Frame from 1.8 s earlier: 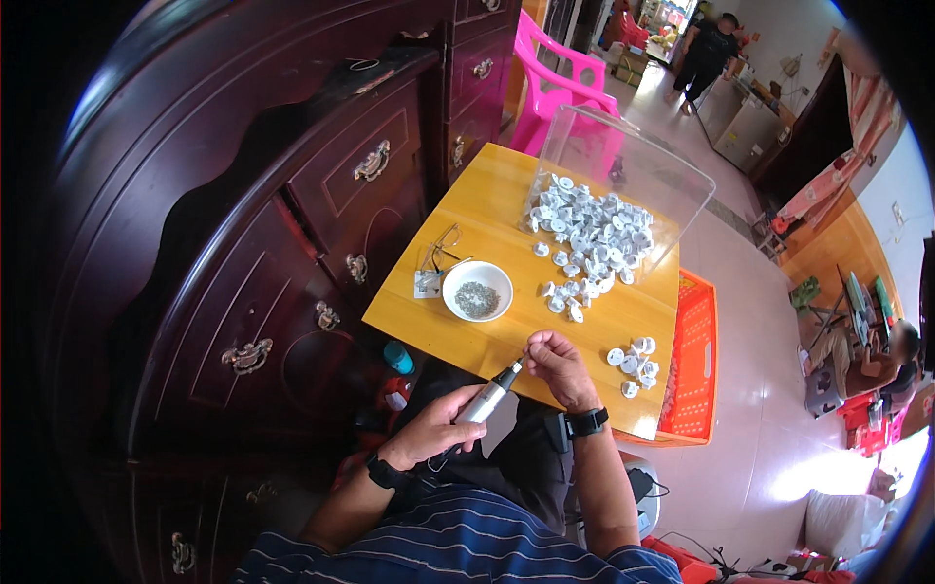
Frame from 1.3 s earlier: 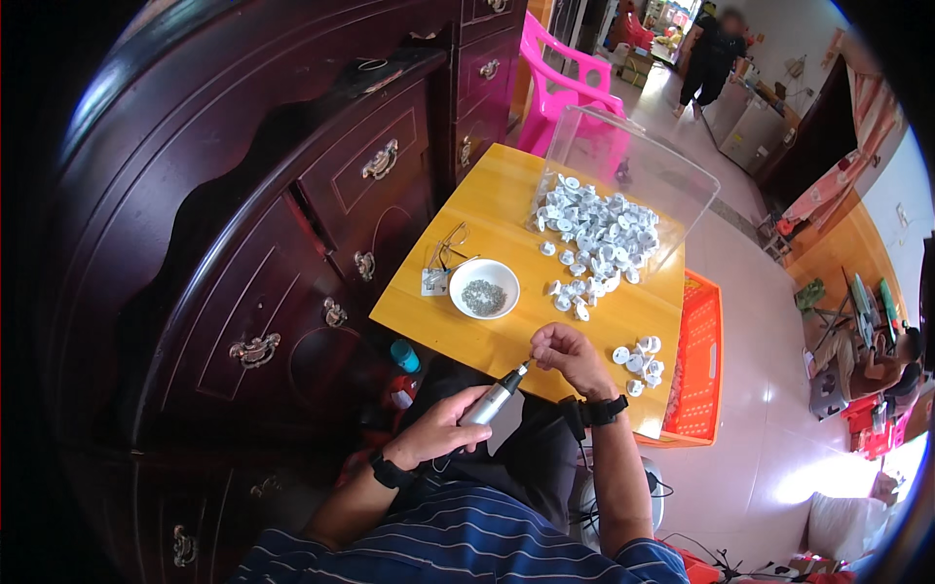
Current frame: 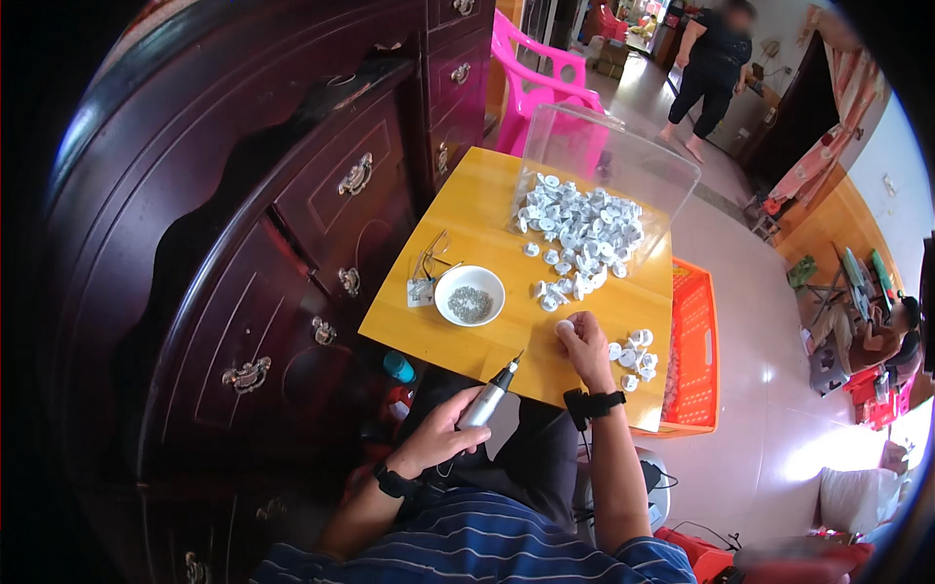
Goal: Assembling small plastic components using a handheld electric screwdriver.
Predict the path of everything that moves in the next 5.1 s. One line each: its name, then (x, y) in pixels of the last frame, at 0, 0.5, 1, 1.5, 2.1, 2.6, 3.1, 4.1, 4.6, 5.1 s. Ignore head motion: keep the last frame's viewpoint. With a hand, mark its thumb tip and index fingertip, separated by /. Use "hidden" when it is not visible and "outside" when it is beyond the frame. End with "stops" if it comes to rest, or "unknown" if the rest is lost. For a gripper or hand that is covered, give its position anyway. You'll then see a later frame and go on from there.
round white plastic part: (565, 328) (551, 348) (547, 352) (545, 352) (544, 353) (543, 354) (550, 352) hidden hidden hidden
small bunch of white plastic parts: (634, 358) (634, 358) (634, 358) (634, 358) (634, 358) (634, 358) (634, 358) (627, 353) (654, 330) hidden
left hand: (489, 433)/(492, 395) (500, 432)/(500, 392) (505, 429)/(502, 390) (505, 427)/(503, 388) (505, 427)/(504, 392) (504, 424)/(505, 395) (504, 428)/(507, 396) (492, 435)/(497, 403) (498, 440)/(503, 407) (497, 444)/(502, 411)
right hand: (560, 326)/(564, 324) (549, 345)/(546, 340) (542, 348)/(537, 343) (541, 348)/(536, 344) (540, 350)/(536, 348) (539, 352)/(534, 349) (547, 347)/(542, 344) (588, 369)/(591, 343) (634, 345)/(627, 323) (617, 322)/(619, 310)

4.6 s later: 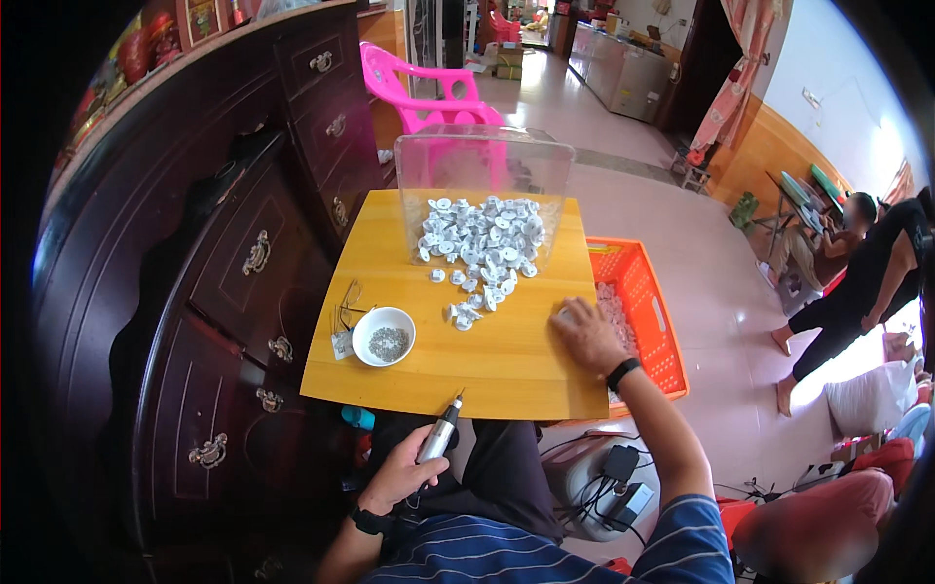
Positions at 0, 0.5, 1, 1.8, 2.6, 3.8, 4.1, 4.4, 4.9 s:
silver electric screwdriver: (437, 439) (438, 445) (430, 453) (423, 452) (410, 434) (421, 434) (423, 436) (422, 438) (418, 430)
left hand: (447, 464)/(446, 432) (448, 468)/(447, 436) (441, 477)/(435, 440) (434, 474)/(429, 440) (422, 459)/(415, 421) (434, 459)/(429, 422) (434, 459)/(431, 424) (429, 460)/(433, 426) (433, 456)/(426, 420)
right hand: (567, 337)/(554, 318) (538, 321)/(537, 307) (384, 334)/(383, 331) (376, 334)/(385, 323) (428, 349)/(429, 347) (454, 365)/(451, 361) (453, 368)/(451, 365) (452, 371)/(450, 370) (476, 323)/(480, 310)

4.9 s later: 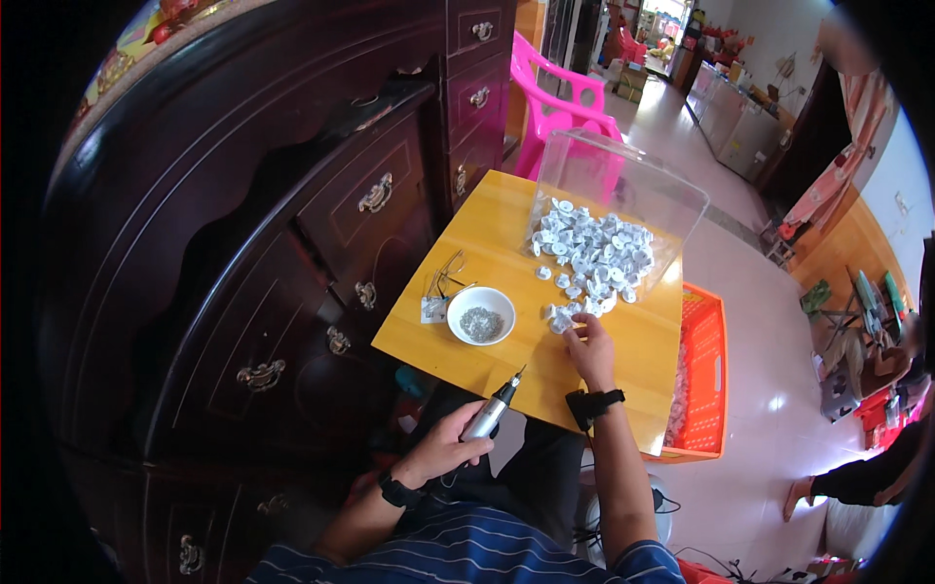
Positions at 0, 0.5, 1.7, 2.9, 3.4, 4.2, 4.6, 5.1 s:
silver electric screwdriver: (486, 416) (487, 417) (507, 415) stops
round white plastic part: (577, 321) (585, 324) (565, 364) (555, 373) (556, 379) stops
left hand: (493, 445)/(496, 408) (493, 445)/(497, 410) (512, 444)/(514, 404) (516, 444)/(517, 407) (513, 441)/(517, 400) (512, 446)/(513, 408) (512, 446)/(515, 409) (516, 444)/(523, 413)
right hand: (566, 330)/(573, 319) (578, 325)/(579, 322) (559, 366)/(566, 358) (554, 369)/(549, 366) stops

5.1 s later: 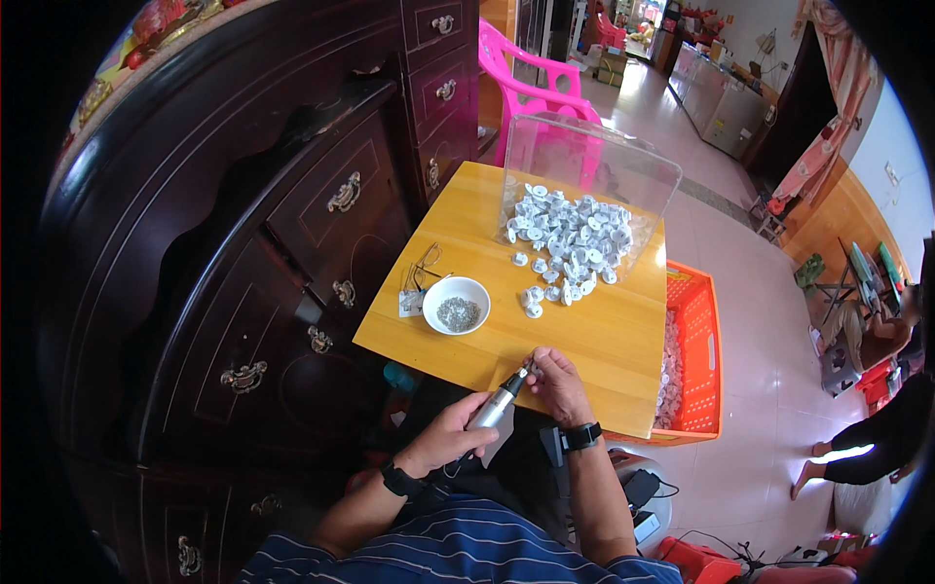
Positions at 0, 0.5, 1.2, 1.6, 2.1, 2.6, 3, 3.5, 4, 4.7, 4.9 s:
silver electric screwdriver: (492, 409) (491, 406) (490, 408) (490, 409) (487, 408) (486, 411) (490, 406) (471, 394) (463, 384) (474, 388) (457, 411)
round white plastic part: (536, 369) (534, 370) (537, 357) (535, 360) (534, 360) (531, 365) (540, 360) (574, 347) (581, 343) stops
left hand: (499, 433)/(506, 401) (498, 432)/(500, 398) (495, 434)/(491, 391) (495, 434)/(491, 391) (495, 433)/(491, 392) (491, 434)/(491, 400) (494, 430)/(495, 397) (477, 417)/(481, 393) (459, 387)/(476, 377) (479, 413)/(482, 372) (458, 437)/(466, 392)
right hand: (539, 351)/(532, 357) (535, 353)/(528, 360) (532, 358)/(530, 347) (530, 359)/(528, 348) (529, 359)/(527, 348) (525, 363)/(523, 355) (534, 359)/(532, 349) (569, 345)/(567, 336) (570, 367)/(574, 353) (511, 398)/(481, 401) (544, 412)/(523, 412)

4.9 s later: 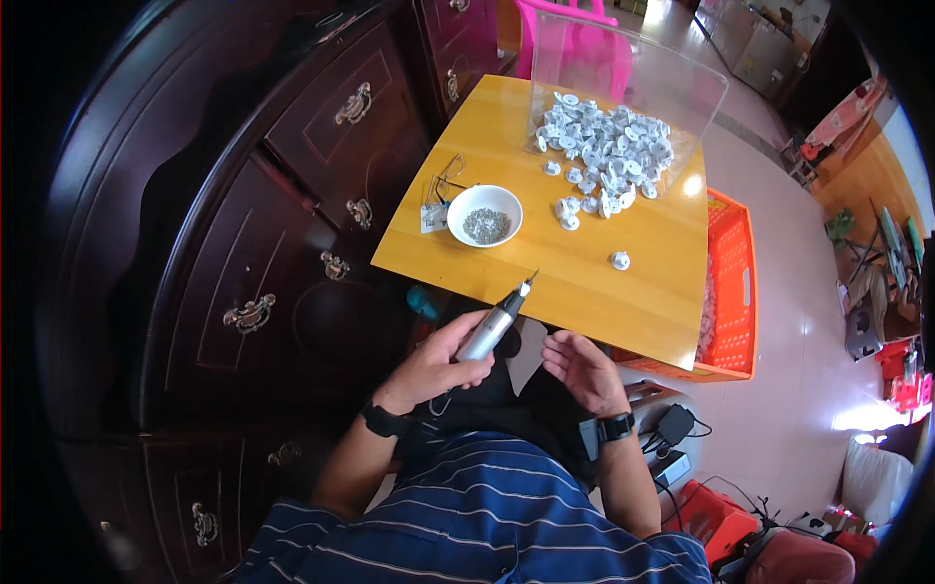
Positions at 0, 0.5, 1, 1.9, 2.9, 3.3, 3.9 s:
silver electric screwdriver: (486, 334) (462, 377) (436, 376) hidden hidden (445, 364) (412, 378)
left hand: (487, 364)/(495, 313) (467, 403)/(471, 365) (445, 387)/(440, 369) (455, 375)/(454, 381) (468, 383)/(470, 389) (451, 383)/(458, 361) (405, 415)/(404, 365)
right hand: (580, 336)/(557, 336) (625, 359)/(611, 354) (641, 363)/(638, 358) (650, 345)/(654, 340) (658, 341)/(661, 338) (658, 334)/(661, 328) (548, 361)/(540, 353)

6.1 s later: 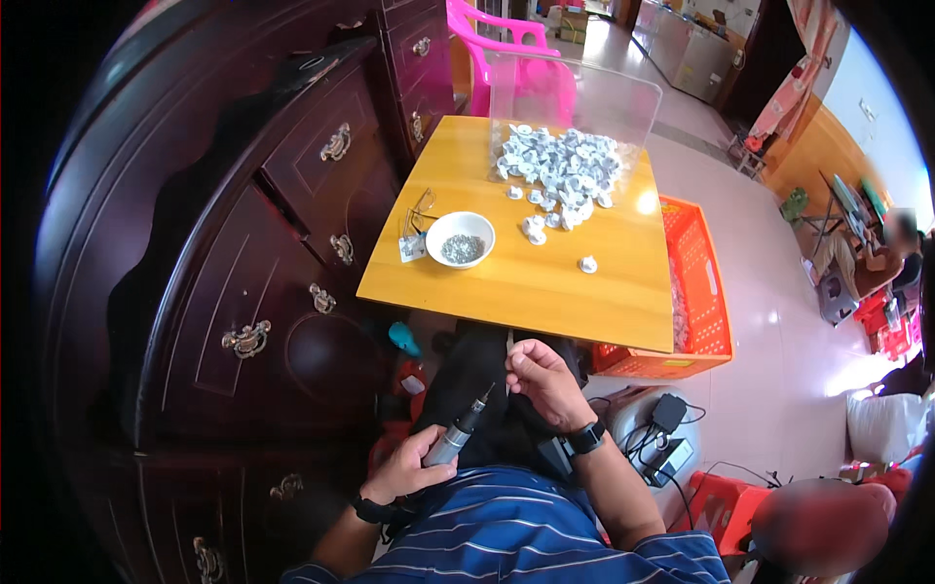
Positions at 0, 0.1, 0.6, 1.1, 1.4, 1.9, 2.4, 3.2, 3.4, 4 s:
silver electric screwdriver: (450, 444) (448, 436) (455, 406) (464, 397) (477, 395) (487, 389) (488, 390) (486, 393) (489, 384) (494, 378)
left hand: (456, 468)/(457, 444) (455, 464)/(456, 441) (465, 435)/(464, 406) (473, 426)/(474, 396) (484, 420)/(484, 398) (495, 413)/(496, 378) (494, 412)/(498, 379) (494, 414)/(497, 383) (500, 410)/(501, 368) (497, 413)/(497, 356)
right hand: (513, 353)/(509, 352) (518, 354)/(515, 348) (508, 352)/(504, 348) (528, 330)/(521, 326) (534, 325)/(532, 322) (540, 327)/(540, 319) (543, 328)/(542, 321) (538, 329)/(535, 321) (550, 319)/(545, 306) (580, 270)/(583, 259)

